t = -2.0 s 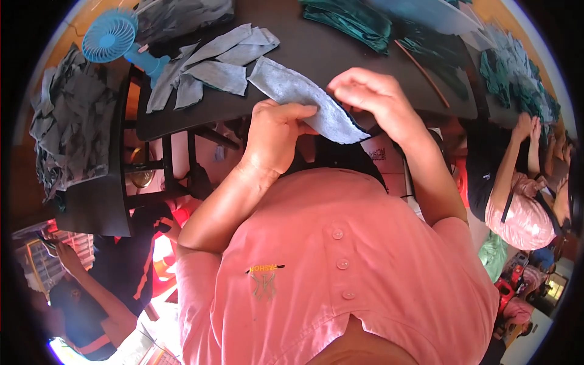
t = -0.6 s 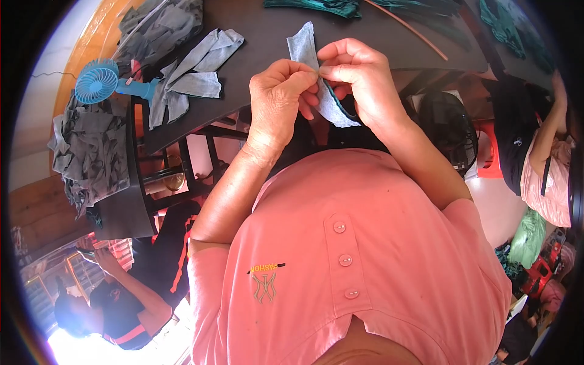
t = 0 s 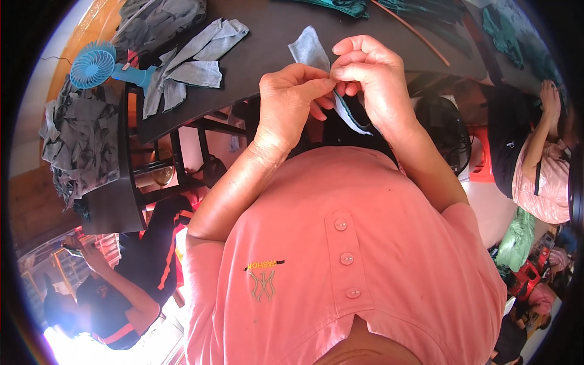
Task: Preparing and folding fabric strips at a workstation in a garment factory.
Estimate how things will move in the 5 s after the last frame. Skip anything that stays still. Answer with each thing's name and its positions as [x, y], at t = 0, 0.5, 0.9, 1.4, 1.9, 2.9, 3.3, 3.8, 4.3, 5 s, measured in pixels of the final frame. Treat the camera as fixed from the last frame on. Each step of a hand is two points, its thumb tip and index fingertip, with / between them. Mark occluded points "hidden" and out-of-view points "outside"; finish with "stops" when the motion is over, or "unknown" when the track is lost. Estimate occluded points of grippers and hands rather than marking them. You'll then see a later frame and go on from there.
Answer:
green and light blue fabric strip: [328, 73] [323, 77] [326, 75] [335, 83] [344, 73] [352, 62] [352, 59] [345, 67] [337, 63] [342, 73]
left hand: [329, 80]/[330, 81] [318, 80]/[323, 83] [324, 86]/[327, 87] [324, 76]/[327, 80] [351, 87]/[338, 84] [344, 66]/[350, 57] [336, 60]/[353, 48] [333, 68]/[356, 60] [325, 70]/[334, 59] [321, 82]/[343, 65]
right hand: [342, 69]/[337, 55] [336, 73]/[335, 62] [338, 79]/[333, 64] [345, 76]/[349, 62] [355, 80]/[359, 64] [356, 70]/[369, 53] [359, 72]/[367, 54] [354, 77]/[360, 61] [341, 76]/[355, 65] [356, 80]/[364, 78]

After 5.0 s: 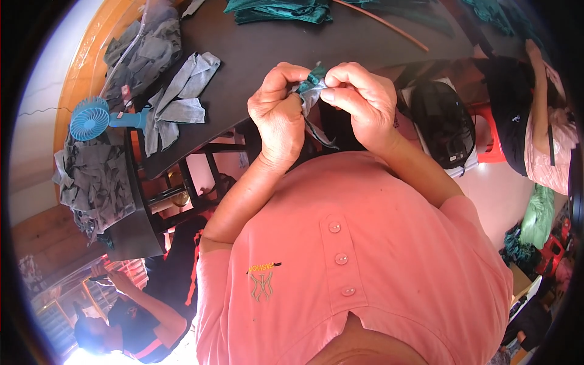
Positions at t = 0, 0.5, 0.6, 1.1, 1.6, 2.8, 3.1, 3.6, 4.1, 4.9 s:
green and light blue fabric strip: [311, 88] [319, 98] [321, 101] [317, 97] [318, 101] [322, 107] [323, 112] [322, 114] [303, 107] [300, 74]
left hand: [294, 100]/[309, 79] [314, 104]/[324, 83] [310, 108]/[322, 87] [304, 109]/[322, 85] [308, 107]/[323, 88] [312, 111]/[327, 94] [315, 115]/[328, 98] [315, 115]/[329, 97] [298, 106]/[308, 88] [302, 80]/[300, 73]
right hand: [325, 92]/[333, 87] [335, 110]/[343, 107] [336, 108]/[345, 105] [337, 104]/[339, 100] [337, 90]/[337, 87] [342, 97]/[338, 90] [341, 97]/[339, 94] [337, 99]/[343, 97] [320, 88]/[320, 92] [330, 47]/[323, 47]

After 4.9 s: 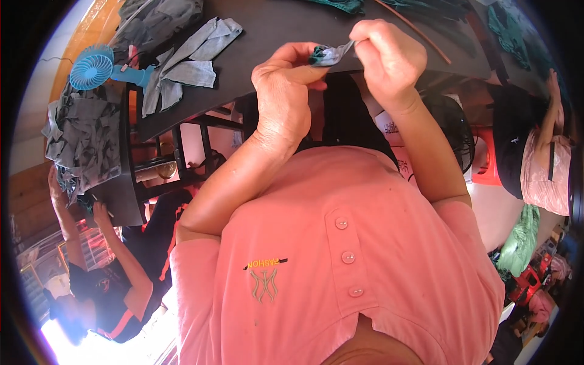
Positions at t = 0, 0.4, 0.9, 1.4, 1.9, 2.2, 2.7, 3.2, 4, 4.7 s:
green and light blue fabric strip: [326, 56] [337, 67] [356, 107] [323, 80] [297, 55] [291, 58] [310, 66] [307, 65] [331, 90] [334, 110]
left hand: [326, 62]/[325, 56] [337, 75]/[338, 75] [350, 145]/[375, 147] [291, 88]/[347, 119] [295, 52]/[321, 87] [294, 58]/[331, 94] [308, 62]/[339, 106] [313, 66]/[339, 99] [312, 74]/[346, 134] [312, 105]/[341, 162]
right hand: [362, 37]/[356, 35] [356, 46]/[351, 46] [302, 84]/[308, 66] [282, 79]/[283, 68] [336, 51]/[328, 40] [346, 60]/[345, 55] [350, 66]/[342, 55] [350, 60]/[343, 55] [350, 92]/[345, 89] [301, 103]/[306, 89]

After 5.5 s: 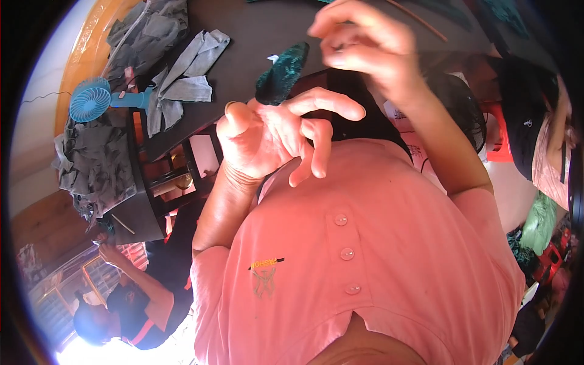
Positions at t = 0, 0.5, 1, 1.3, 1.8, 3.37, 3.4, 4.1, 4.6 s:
green and light blue fabric strip: [280, 75] [326, 99] [334, 84] [324, 82] [337, 98] [338, 71] [337, 71] [350, 52] [314, 22]
left hand: [232, 95]/[317, 143] [293, 118]/[354, 143] [278, 90]/[363, 116] [251, 80]/[344, 122] [302, 104]/[339, 149] [329, 62]/[326, 55] [328, 62]/[325, 54] [333, 57]/[339, 40] [304, 45]/[308, 31]
right hand: [328, 61]/[319, 40] [351, 92]/[351, 85] [365, 79]/[355, 62] [388, 83]/[366, 42] [369, 104]/[364, 95] [363, 124]/[364, 122] [362, 124]/[362, 121] [356, 29]/[355, 23] [368, 22]/[369, 15]

